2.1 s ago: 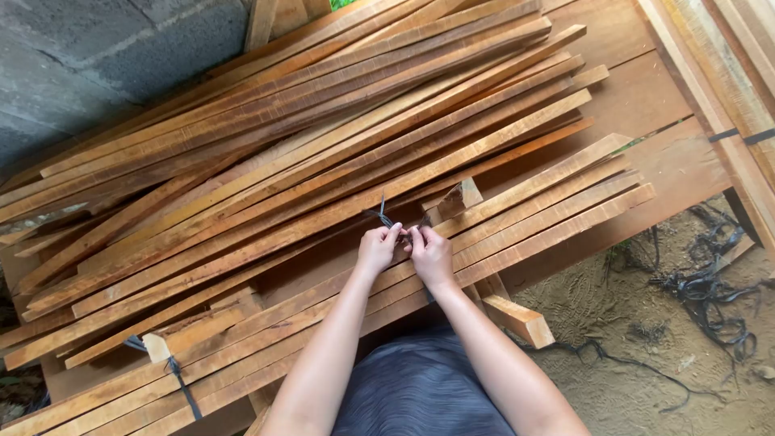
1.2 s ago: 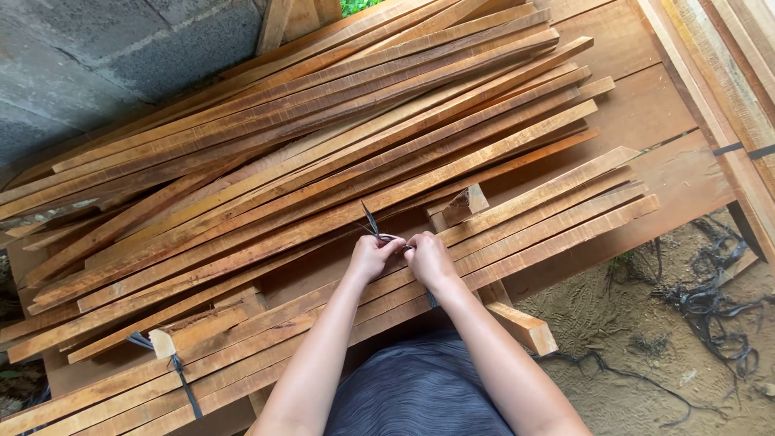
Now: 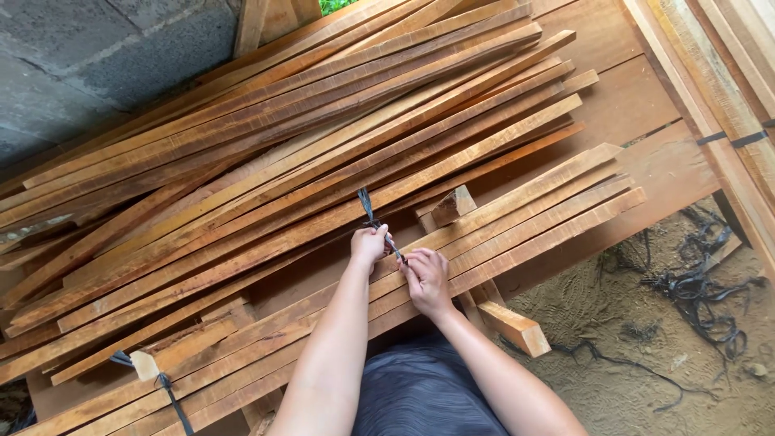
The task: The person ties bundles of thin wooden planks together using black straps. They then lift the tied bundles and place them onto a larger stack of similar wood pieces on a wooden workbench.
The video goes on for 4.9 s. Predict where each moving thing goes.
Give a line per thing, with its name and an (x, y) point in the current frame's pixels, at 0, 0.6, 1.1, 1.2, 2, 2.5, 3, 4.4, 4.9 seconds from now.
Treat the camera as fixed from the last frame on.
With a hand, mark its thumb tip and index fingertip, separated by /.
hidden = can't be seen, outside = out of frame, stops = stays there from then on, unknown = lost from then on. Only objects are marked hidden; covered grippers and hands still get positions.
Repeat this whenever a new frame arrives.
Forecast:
left hand: (387, 225)/(389, 237) (385, 228)/(390, 238) (390, 232)/(395, 249) (390, 235)/(394, 249) (387, 233)/(391, 246) (388, 230)/(394, 243) (391, 229)/(398, 245) (402, 241)/(402, 247) (394, 233)/(398, 240)
right hand: (402, 266)/(400, 263) (400, 276)/(401, 274) (398, 275)/(396, 269) (403, 268)/(405, 267) (405, 266)/(404, 258) (400, 281)/(402, 279) (400, 284)/(402, 278) (399, 273)/(401, 268) (399, 276)/(398, 269)

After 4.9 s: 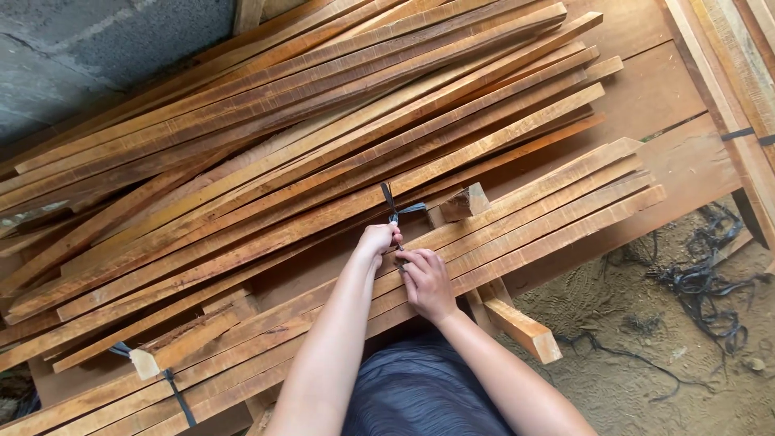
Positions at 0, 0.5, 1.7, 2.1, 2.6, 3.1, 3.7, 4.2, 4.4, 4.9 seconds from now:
left hand: (395, 226)/(400, 233) (389, 222)/(394, 231) (384, 242)/(398, 230) (383, 243)/(385, 238) (387, 240)/(390, 238) (393, 242)/(395, 243) (391, 242)/(394, 244) (391, 241)/(395, 242) (389, 241)/(394, 243) (391, 230)/(394, 236)
right hand: (401, 272)/(400, 266) (406, 276)/(404, 271) (392, 234)/(388, 235) (396, 230)/(398, 241) (392, 243)/(396, 241) (399, 241)/(400, 242) (401, 251)/(403, 251) (399, 250)/(401, 250) (396, 251)/(401, 243) (402, 259)/(395, 253)

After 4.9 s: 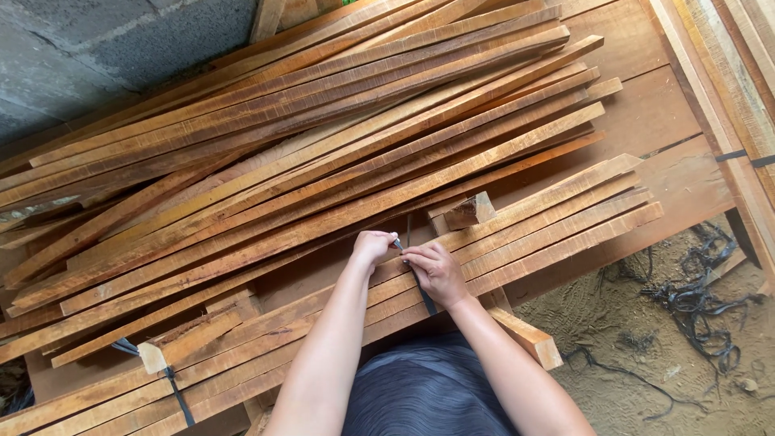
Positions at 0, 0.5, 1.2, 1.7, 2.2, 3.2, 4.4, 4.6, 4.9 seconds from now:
tied bundle of thin wooden planks: (334, 321) (334, 321) (334, 321) (334, 321) (334, 321) (336, 344) (341, 314) stops
black plastic strap: (403, 252) (407, 254) (412, 250) (412, 249) (420, 262) (412, 253) stops
left hand: (397, 235)/(400, 242) (396, 229)/(394, 236) (408, 246)/(405, 247) (407, 251)/(407, 255) (416, 260)/(409, 253) (404, 337)/(385, 269) (400, 261)/(380, 274) (401, 260)/(380, 272) (403, 261)/(378, 264)
right hand: (410, 263)/(404, 257) (415, 265)/(410, 259) (408, 235)/(410, 235) (402, 227)/(401, 230) (405, 209)/(407, 199) (409, 309)/(428, 267) (465, 270)/(449, 268) stops

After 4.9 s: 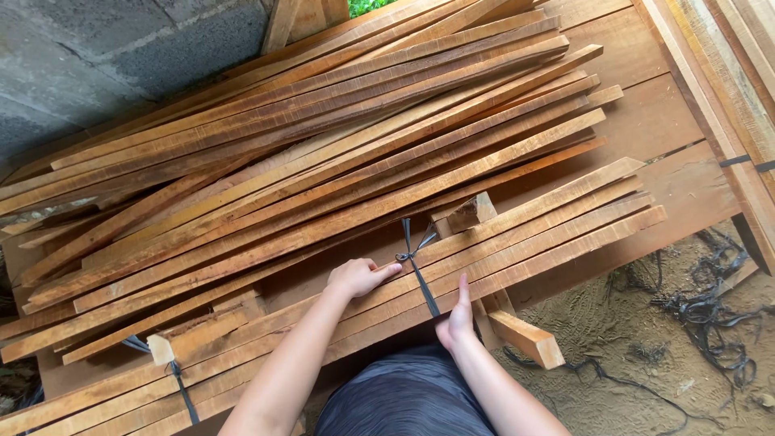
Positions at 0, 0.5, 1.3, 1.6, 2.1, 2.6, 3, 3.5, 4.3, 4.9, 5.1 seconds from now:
tied bundle of thin wooden planks: (340, 320) (338, 330) (338, 330) (338, 330) (338, 330) (327, 341) (329, 341) (320, 341) (327, 371) (337, 390) (332, 415)
left hand: (401, 270)/(377, 274) (402, 263)/(396, 256) (409, 257)/(410, 257) (411, 261)/(408, 260) (362, 280)/(353, 270) (350, 329)/(330, 297) (321, 368)/(336, 382) (304, 353)/(326, 336) (341, 384)/(348, 371) (365, 383)/(373, 378) outside/(380, 409)
right hand: (468, 277)/(445, 274) (433, 316)/(451, 341) (400, 240)/(403, 242) (400, 235)/(403, 237) (357, 277)/(367, 257) (357, 323)/(374, 291) (348, 322)/(361, 287) (342, 324)/(361, 286) (359, 390)/(364, 322) (377, 406)/(373, 358) (377, 405)/(373, 356)

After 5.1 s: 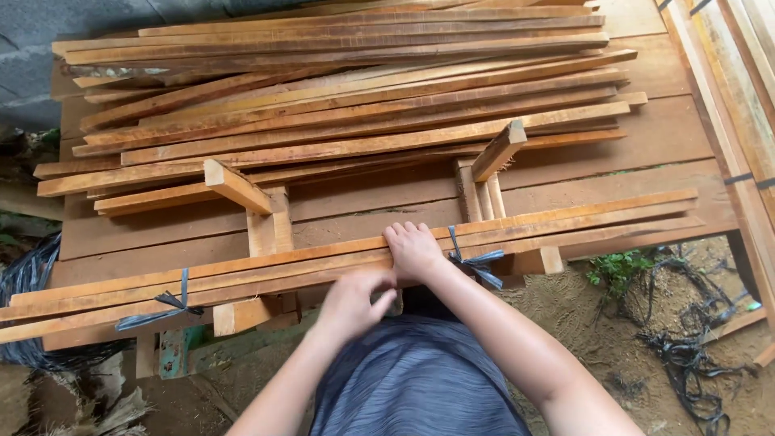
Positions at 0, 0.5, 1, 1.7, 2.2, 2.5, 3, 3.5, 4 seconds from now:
tied bundle of thin wooden planks: (349, 268) (359, 260) (360, 258) (374, 254) (365, 249) stops
black plastic strap: (461, 260) (461, 260) (461, 260) (461, 260) (470, 236) (462, 241) stops
left hand: (394, 298)/(390, 279) (376, 277)/(366, 239) (369, 271)/(368, 232) (390, 273)/(373, 225) (457, 217)/(442, 215) (496, 211)/(475, 220) (497, 210)/(481, 225) (499, 206)/(477, 224) (502, 202)/(487, 217)
right hand: (387, 278)/(392, 235) (424, 270)/(425, 224) (426, 265)/(429, 228) (424, 260)/(428, 216) (482, 241)/(481, 243) (503, 242)/(478, 241) (497, 209)/(476, 216) (490, 213)/(469, 223) (497, 209)/(469, 213)

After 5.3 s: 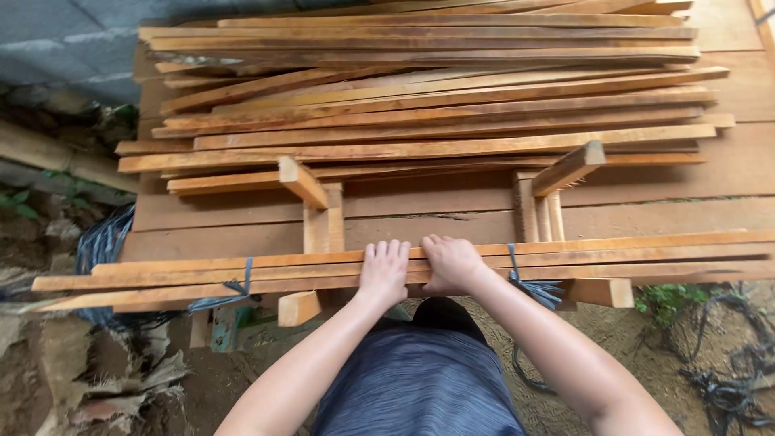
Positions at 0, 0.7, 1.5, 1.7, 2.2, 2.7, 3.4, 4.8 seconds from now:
tied bundle of thin wooden planks: (400, 269) (373, 274) (310, 270) (308, 272) (320, 267) (364, 278) (367, 276) (374, 280)
left hand: (399, 288)/(403, 243) (332, 285)/(325, 269) (192, 288)/(224, 262) (203, 277)/(234, 260) (209, 290)/(232, 275) (322, 264)/(352, 263) (326, 273)/(355, 274) (352, 287)/(366, 284)
right hand: (424, 286)/(432, 250) (346, 266)/(345, 244) (214, 258)/(232, 254) (212, 256)/(229, 251) (230, 249)/(250, 242) (323, 264)/(342, 273) (332, 258)/(347, 260) (371, 248)/(388, 276)

